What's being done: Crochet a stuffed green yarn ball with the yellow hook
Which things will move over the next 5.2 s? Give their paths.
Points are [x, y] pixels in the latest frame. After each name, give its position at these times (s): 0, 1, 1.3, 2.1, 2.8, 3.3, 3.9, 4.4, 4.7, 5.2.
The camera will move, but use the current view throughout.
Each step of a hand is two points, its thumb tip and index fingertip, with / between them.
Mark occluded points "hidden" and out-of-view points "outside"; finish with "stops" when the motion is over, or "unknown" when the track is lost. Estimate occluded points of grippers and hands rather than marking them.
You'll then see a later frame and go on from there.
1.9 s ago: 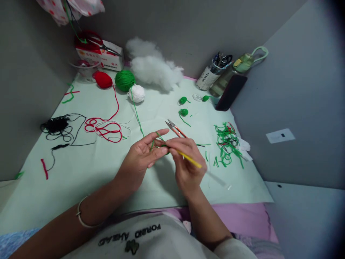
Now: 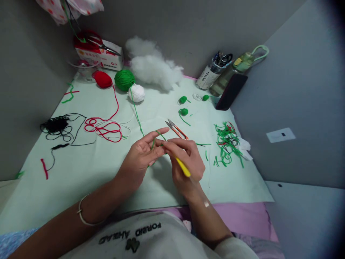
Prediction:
yellow-handled crochet hook: [183, 168] [207, 141] [205, 155] [175, 173] [204, 140] [202, 157] [206, 160] [204, 150] [198, 155] [201, 150]
left hand: [171, 146]/[170, 131] [165, 147]/[168, 135] [165, 148]/[164, 134] [167, 145]/[169, 136] [166, 145]/[168, 134] [163, 146]/[166, 134] [164, 144]/[166, 131] [167, 146]/[169, 132] [170, 147]/[171, 128] [171, 149]/[174, 134]
right hand: [170, 151]/[162, 145] [188, 141]/[180, 143] [181, 150]/[172, 147] [168, 152]/[159, 148] [189, 138]/[179, 141] [180, 151]/[172, 147] [182, 151]/[175, 146] [182, 145]/[176, 145] [177, 148]/[171, 146] [180, 144]/[172, 143]

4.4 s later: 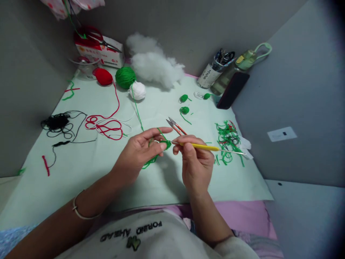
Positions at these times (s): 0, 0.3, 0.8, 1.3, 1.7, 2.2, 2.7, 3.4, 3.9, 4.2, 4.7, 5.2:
yellow-handled crochet hook: [206, 147] [201, 153] [204, 148] [199, 148] [202, 144] [210, 140] [186, 174] [213, 150] [206, 137] [207, 153] [212, 146] [212, 150]
left hand: [169, 143]/[172, 130] [172, 144]/[173, 126] [174, 147]/[176, 132] [168, 138]/[164, 119] [170, 141]/[172, 128] [168, 144]/[170, 130] [171, 143]/[174, 130] [166, 139]/[168, 132] [166, 144]/[170, 131] [165, 143]/[167, 131] [167, 141]/[171, 129] [165, 138]/[170, 132]
right hand: [185, 143]/[179, 142] [179, 145]/[173, 143] [183, 142]/[175, 141] [179, 142]/[171, 138] [183, 139]/[177, 138] [191, 140]/[182, 140] [171, 153]/[165, 148] [185, 143]/[178, 140] [190, 136]/[180, 138] [183, 149]/[175, 144] [189, 143]/[179, 142] [186, 143]/[178, 140]

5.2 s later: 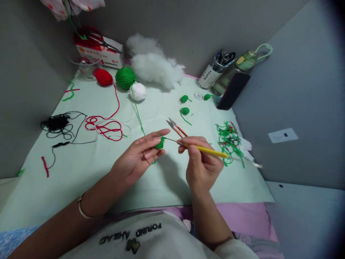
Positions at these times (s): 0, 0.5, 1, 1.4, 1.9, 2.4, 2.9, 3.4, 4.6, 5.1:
yellow-handled crochet hook: [213, 152] [208, 139] [181, 175] [210, 145] [211, 143] [210, 146] [211, 143] [216, 148] [202, 194] [246, 173]
small green crochet piece with working yarn: [160, 144] [165, 148] [159, 144] [165, 147] [164, 147] [167, 149] [166, 150] [162, 149] hidden [196, 172]
left hand: [165, 139]/[170, 133] [167, 146]/[170, 133] [169, 145]/[172, 133] [166, 145]/[174, 135] [167, 145]/[173, 135] [170, 147]/[172, 134] [169, 149]/[172, 133] [167, 149]/[168, 134] [191, 156]/[189, 136] [203, 170]/[207, 151]
right hand: [186, 145]/[178, 141] [192, 139]/[182, 141] [170, 153]/[161, 148] [191, 142]/[181, 143] [194, 141]/[184, 142] [191, 141]/[180, 141] [191, 141]/[180, 143] [194, 145]/[181, 147] [189, 161]/[182, 157] [212, 162]/[206, 161]

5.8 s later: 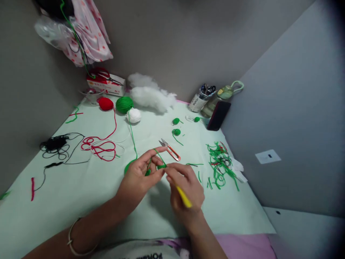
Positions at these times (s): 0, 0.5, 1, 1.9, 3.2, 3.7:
yellow-handled crochet hook: [184, 197] [188, 160] [185, 157] [194, 162] [186, 163] [194, 160]
small green crochet piece with working yarn: [162, 168] [160, 156] [159, 158] [156, 163] stops
left hand: [169, 168]/[167, 148] [165, 156]/[167, 145] [162, 155]/[166, 147] [157, 160]/[162, 151] [162, 159]/[165, 147] [158, 162]/[161, 149]
right hand: [170, 176]/[162, 169] [170, 155]/[163, 151] [172, 153]/[166, 153] [178, 159]/[168, 159] [171, 158]/[165, 157] [176, 160]/[168, 160]

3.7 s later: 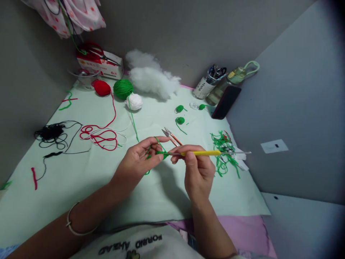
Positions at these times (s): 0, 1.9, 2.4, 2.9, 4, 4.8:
yellow-handled crochet hook: [207, 153] [165, 155] [165, 155] [168, 153] [197, 179] [180, 189]
small green crochet piece with working yarn: [162, 155] [151, 163] [150, 164] [153, 159] [166, 158] [163, 154]
left hand: [165, 154]/[168, 140] [153, 161]/[150, 159] [154, 161]/[150, 160] [157, 156]/[153, 154] [171, 152]/[175, 140] [174, 155]/[174, 141]

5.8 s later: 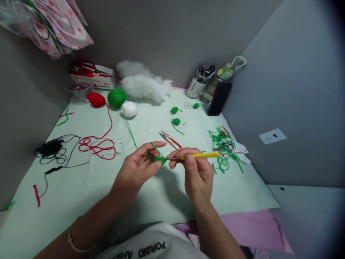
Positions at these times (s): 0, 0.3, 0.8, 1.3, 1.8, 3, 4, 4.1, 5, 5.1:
yellow-handled crochet hook: [205, 155] [176, 195] [195, 175] [206, 156] [206, 175] [205, 152] [204, 167] [183, 186] [210, 160] [209, 160]
small green crochet piece with working yarn: [160, 160] [162, 158] [163, 158] [167, 160] [162, 160] [170, 162] [169, 161] [168, 161] [163, 160] [162, 160]
left hand: [164, 160]/[164, 145] [167, 159]/[167, 142] [172, 159]/[170, 142] [170, 157]/[174, 145] [168, 160]/[167, 143] [170, 159]/[173, 146] [174, 159]/[173, 144] [172, 158]/[172, 145] [168, 160]/[167, 146] [168, 160]/[167, 146]
right hand: [187, 154]/[175, 157] [168, 168]/[159, 163] [174, 162]/[166, 157] [186, 153]/[177, 153] [180, 165]/[170, 161] [189, 151]/[179, 154] [178, 161]/[169, 157] [174, 164]/[166, 159] [189, 156]/[178, 158] [187, 158]/[176, 159]

